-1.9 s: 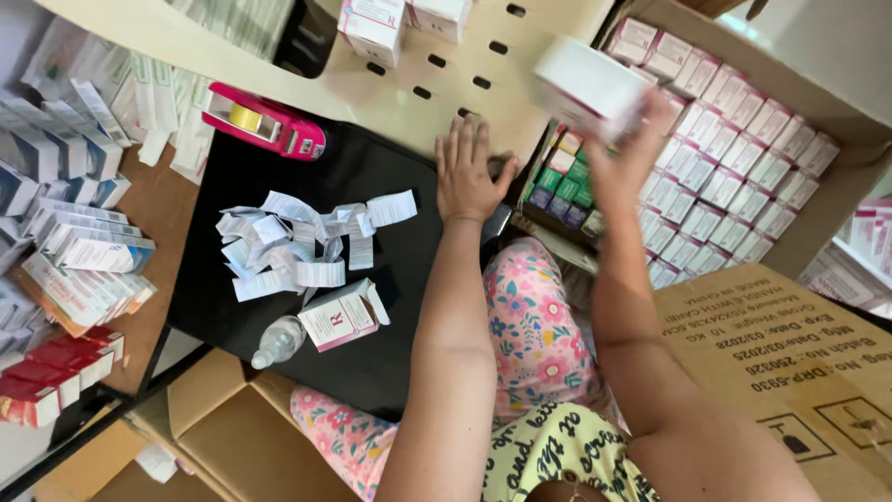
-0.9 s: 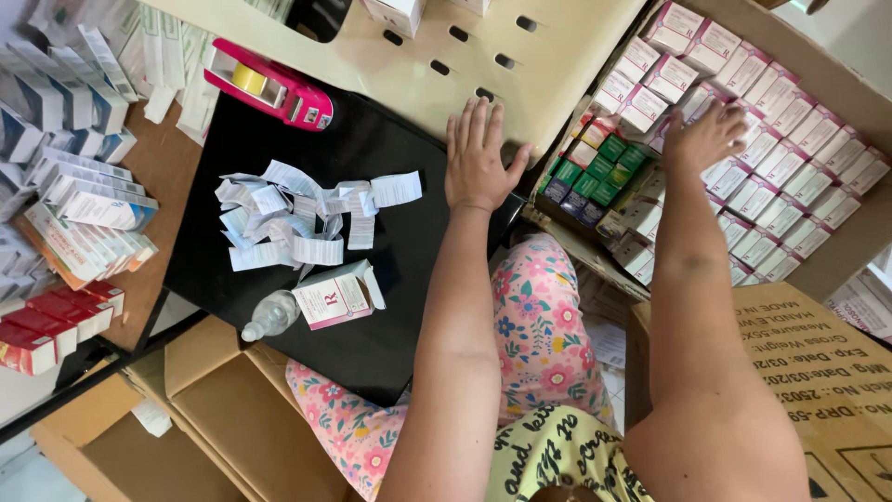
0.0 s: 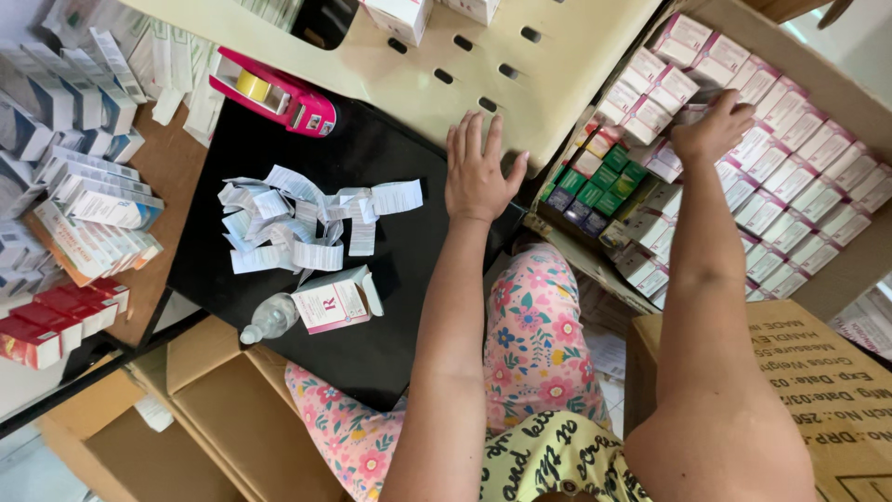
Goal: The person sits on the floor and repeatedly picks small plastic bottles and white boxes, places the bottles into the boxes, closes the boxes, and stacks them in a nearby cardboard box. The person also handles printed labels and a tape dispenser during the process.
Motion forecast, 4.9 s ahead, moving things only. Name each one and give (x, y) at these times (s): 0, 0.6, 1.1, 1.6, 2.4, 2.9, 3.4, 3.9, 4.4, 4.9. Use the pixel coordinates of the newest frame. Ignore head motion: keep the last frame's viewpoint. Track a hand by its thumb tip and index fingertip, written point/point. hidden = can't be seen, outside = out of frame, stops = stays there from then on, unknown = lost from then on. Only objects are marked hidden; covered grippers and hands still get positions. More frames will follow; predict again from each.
white and pink medicine box: (474, 8) (474, 8) (474, 8) (474, 8) (620, 178) (601, 142) stops
white and pink medicine box: hidden hidden hidden hidden hidden hidden hidden (680, 188) (629, 161) (629, 161)
left hand: (523, 153)/(496, 115) (523, 151)/(499, 117) (523, 154)/(498, 120) (525, 160)/(501, 124) (530, 155)/(503, 117) (533, 159)/(507, 123) (534, 159)/(507, 122) (540, 159)/(513, 122) (544, 158)/(516, 121) (539, 153)/(509, 116)
right hand: (690, 127)/(722, 100) (679, 139)/(701, 116) (668, 163)/(694, 123) (592, 55)/(601, 18) (625, 178)/(651, 168) (612, 137)/(659, 122) unknown

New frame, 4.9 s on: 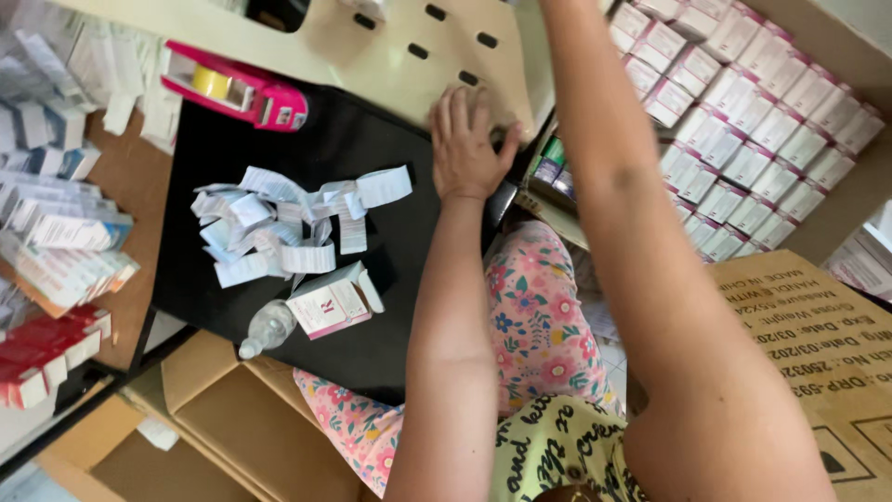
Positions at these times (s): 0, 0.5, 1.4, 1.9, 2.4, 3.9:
white and pink medicine box: hidden (658, 155) (634, 142) (635, 137) (637, 128) (637, 128)
white and pink medicine box: hidden hidden hidden hidden (702, 32) (566, 133)
right hand: (591, 25)/outside (650, 168)/(691, 145) (615, 154)/(664, 116) unknown

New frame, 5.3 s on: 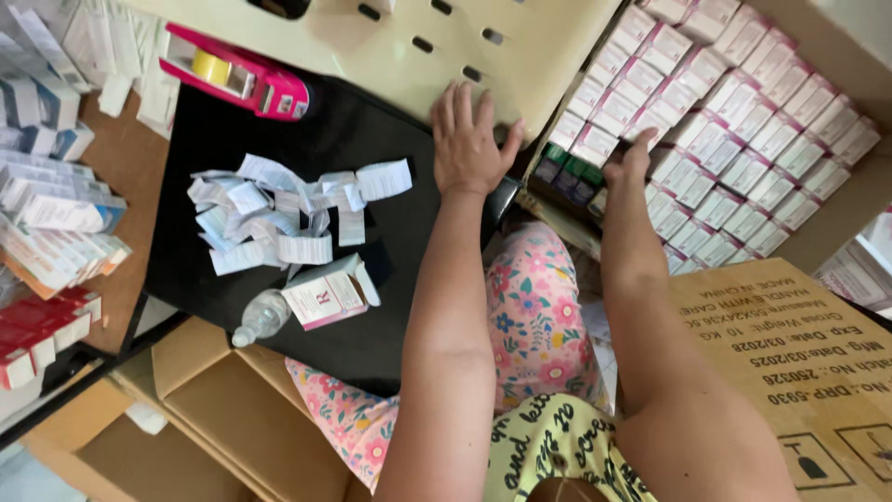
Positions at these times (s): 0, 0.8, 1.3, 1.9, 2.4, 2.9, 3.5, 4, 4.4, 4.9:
white and pink medicine box: (379, 4) (379, 4) (609, 46) (624, 156) (625, 158) (634, 157) (634, 157) (634, 157) hidden hidden
white and pink medicine box: hidden hidden hidden hidden hidden hidden (556, 162) (559, 148) (526, 151) hidden
white and pink Rx box with open flaps: (328, 293) (328, 293) (328, 293) (328, 293) (328, 293) (328, 293) (328, 293) (328, 293) (328, 293) (314, 272)
left hand: (518, 119)/(485, 92) (511, 127)/(483, 87) (520, 122)/(489, 90) (520, 124)/(486, 96) (518, 122)/(486, 92) (509, 126)/(477, 84) (517, 109)/(484, 81) (528, 110)/(493, 77) (502, 109)/(484, 67) (280, 326)/(234, 327)
right hand: (658, 115)/(626, 109) (433, 29)/outside (601, 96)/(690, 50) (631, 178)/(634, 141) (609, 156)/(656, 122) (512, 30)/outside (556, 171)/(569, 136) (553, 163)/(564, 118) (535, 137)/(574, 95) (330, 266)/(305, 245)

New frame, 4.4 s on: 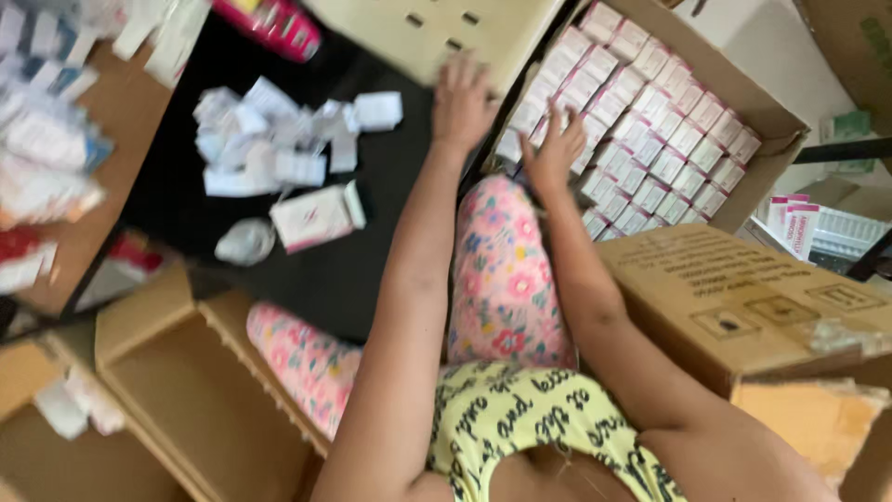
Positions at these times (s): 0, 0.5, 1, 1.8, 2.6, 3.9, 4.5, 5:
white and pink Rx box with open flaps: (315, 218) (328, 194) (339, 198) (301, 224) (326, 226) (336, 215) (333, 227) (319, 234)
left hand: (498, 103)/(487, 67) (292, 226)/(252, 214) (309, 222)/(260, 215) (288, 228)/(279, 209) (316, 230)/(294, 220) (330, 218)/(331, 205) (327, 238)/(305, 224) (308, 239)/(297, 224)
right hand: (521, 136)/(554, 100) (345, 188)/(329, 160) (382, 211)/(356, 177) (359, 254)/(352, 201) (365, 242)/(354, 183) (358, 241)/(349, 192) (389, 219)/(376, 158) (369, 234)/(366, 191)

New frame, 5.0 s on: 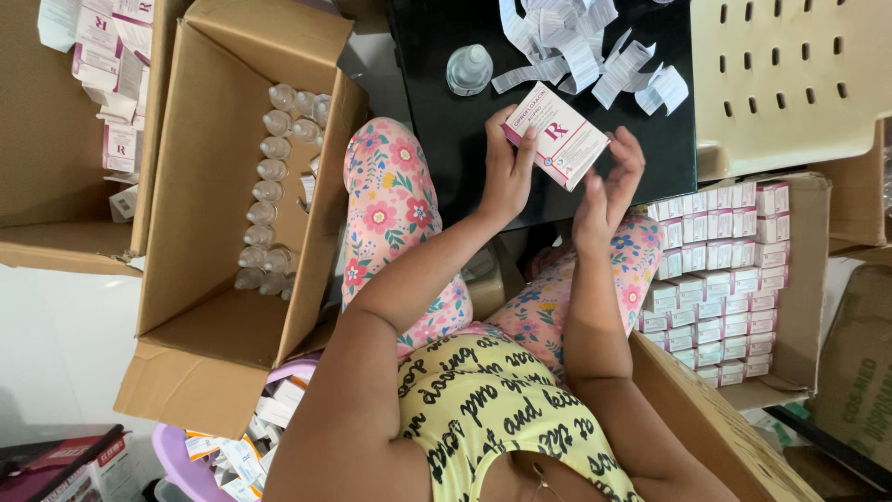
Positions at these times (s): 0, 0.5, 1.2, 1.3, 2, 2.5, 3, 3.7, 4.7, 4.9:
white and pink Rx box with open flaps: (556, 135) (558, 133) (574, 144) (579, 149) (586, 143) (568, 150) (674, 141) (754, 48) stops
small clear plastic bottle: (470, 70) (470, 70) (470, 70) (470, 70) (470, 70) (470, 70) (470, 70) (482, 59) (538, 145) (534, 148)
printed white paper label: (663, 91) (663, 91) (663, 91) (663, 91) (663, 91) (663, 91) (663, 91) (663, 91) (594, 138) (600, 129)
left hand: (532, 129)/(517, 109) (531, 129)/(519, 111) (567, 176)/(549, 129) (566, 180)/(551, 125) (561, 177)/(538, 132) (564, 203)/(545, 168) (571, 179)/(568, 117) (513, 83)/(462, 21) (525, 175)/(534, 112) (521, 154)/(532, 106)
right hand: (590, 175)/(616, 144) (570, 178)/(589, 165) (599, 168)/(597, 124) (603, 175)/(617, 125) (569, 166)/(629, 150) (553, 175)/(587, 149) (641, 155)/(688, 150) (661, 102)/(703, 76) (601, 143)/(601, 143) (598, 154)/(604, 151)

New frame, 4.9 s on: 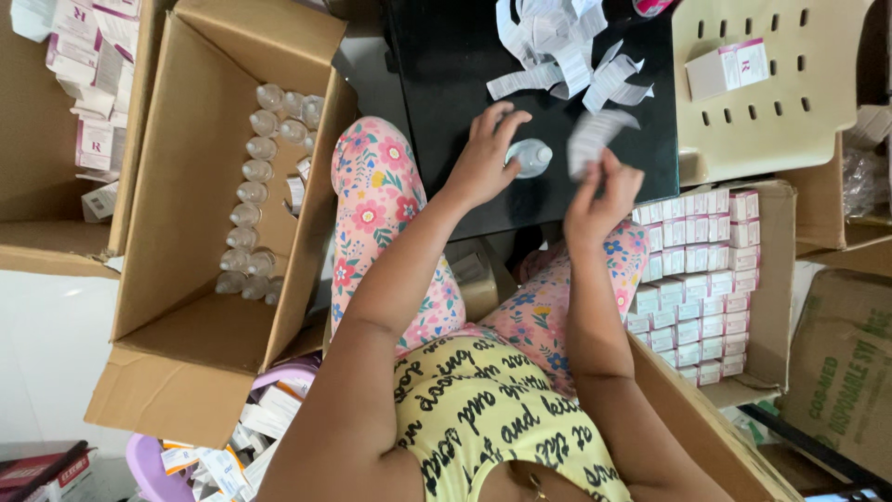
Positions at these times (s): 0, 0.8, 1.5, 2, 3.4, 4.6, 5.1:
white and pink Rx box with open flaps: (729, 68) (729, 68) (729, 68) (794, 26) (554, 159) (555, 174) (557, 181)
small clear plastic bottle: (528, 158) (533, 153) (597, 145) (802, 128) (631, 160) (576, 181) (569, 182)
printed white paper label: (596, 139) (553, 135) (581, 140) (779, 117) (609, 158) (552, 180) hidden
left hand: (516, 163)/(527, 117) (517, 130)/(523, 126) (537, 157)/(542, 136) (783, 61)/(818, 6) (534, 201)/(554, 179) (546, 202)/(562, 206) (547, 207)/(551, 169)
right hand: (593, 164)/(598, 160) (542, 166)/(580, 127) (563, 159)/(610, 126) (727, 129)/(786, 142) (583, 183)/(614, 137) (574, 207)/(568, 151) (571, 197)/(574, 155)

